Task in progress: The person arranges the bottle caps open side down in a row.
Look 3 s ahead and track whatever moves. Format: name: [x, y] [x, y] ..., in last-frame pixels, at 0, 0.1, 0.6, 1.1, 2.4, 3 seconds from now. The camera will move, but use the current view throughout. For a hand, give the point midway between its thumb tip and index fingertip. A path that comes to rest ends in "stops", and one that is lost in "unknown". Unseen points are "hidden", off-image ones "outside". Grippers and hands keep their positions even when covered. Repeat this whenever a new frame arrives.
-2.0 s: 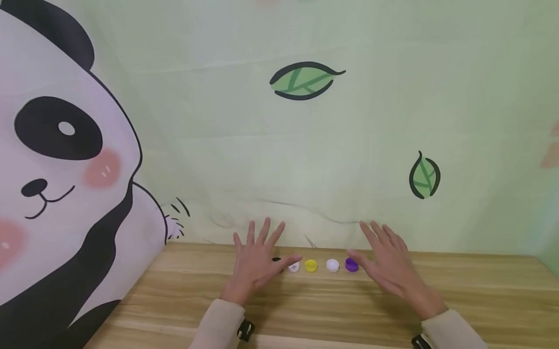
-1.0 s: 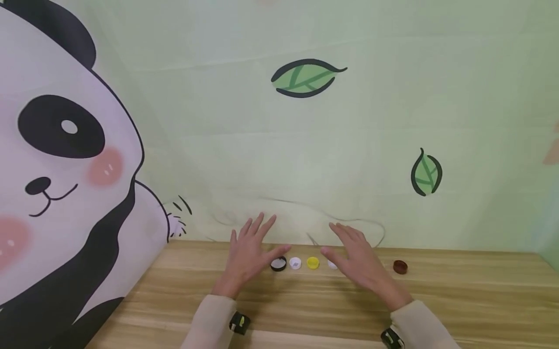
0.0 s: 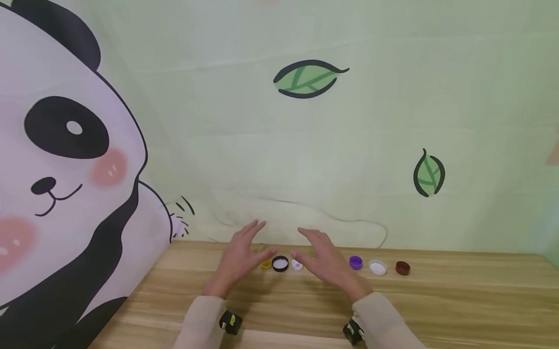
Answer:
left hand: [269, 230] [268, 231] [261, 236] [260, 240] [262, 254] [263, 254]
right hand: [291, 235] [288, 236] [279, 241] [271, 246] [265, 254] [265, 251]

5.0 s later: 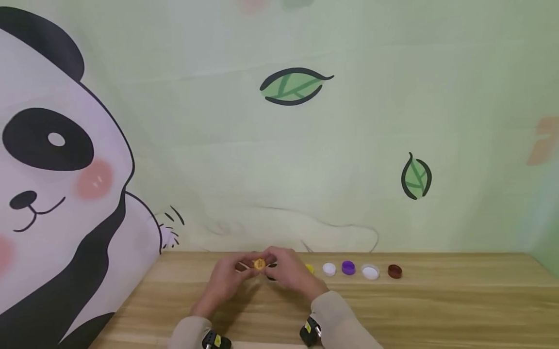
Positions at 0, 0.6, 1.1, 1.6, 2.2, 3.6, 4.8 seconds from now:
orange bottle cap: [259, 264] [253, 280] [253, 290] [253, 297] [252, 304] stops
left hand: [260, 257] [251, 274] [250, 285] [250, 292] [250, 297] [257, 263] [266, 264]
right hand: [259, 259] [253, 275] [253, 284] [254, 291] [255, 295] [264, 267] [272, 263]

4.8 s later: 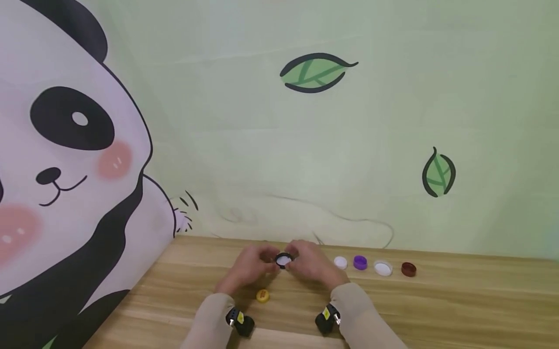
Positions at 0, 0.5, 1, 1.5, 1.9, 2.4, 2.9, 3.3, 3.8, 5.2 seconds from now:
large black bottle cap: [284, 260] [280, 257] [284, 255] [283, 254] [284, 254] [283, 256] [285, 259] [284, 262] [285, 272] [286, 292]
left hand: [276, 254] [276, 253] [277, 251] [276, 246] [277, 248] [278, 251] [281, 253] [281, 256] [280, 268] [280, 283]
right hand: [282, 254] [283, 251] [285, 251] [285, 248] [285, 246] [283, 248] [282, 252] [283, 256] [282, 266] [284, 285]

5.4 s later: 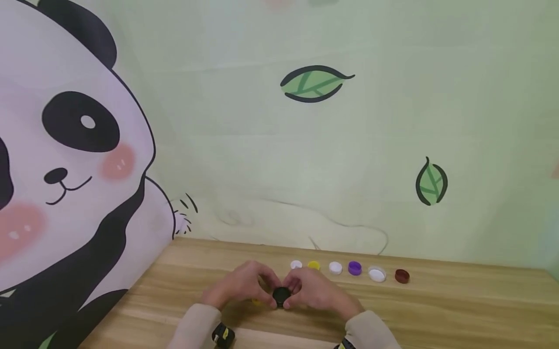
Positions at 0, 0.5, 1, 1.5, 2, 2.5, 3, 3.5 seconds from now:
left hand: [276, 286] [275, 288] [274, 288] [278, 265] [284, 248] [289, 252] [289, 257] [290, 259]
right hand: [280, 289] [280, 290] [279, 291] [285, 274] [296, 253] [294, 253] [297, 256] [295, 259]

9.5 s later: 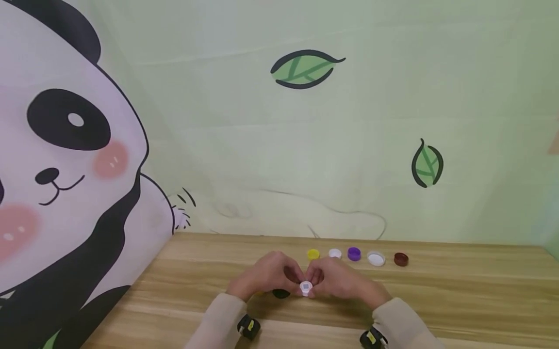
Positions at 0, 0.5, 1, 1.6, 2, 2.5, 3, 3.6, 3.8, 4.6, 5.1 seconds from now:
left hand: [298, 279] [298, 280] [297, 269] [303, 246] [304, 239] [305, 243] [305, 248] [305, 246] [304, 245] [307, 246] [310, 244]
right hand: [303, 280] [303, 281] [303, 280] [309, 250] [309, 242] [310, 244] [309, 248] [310, 246] [308, 245] [311, 244] [312, 241]

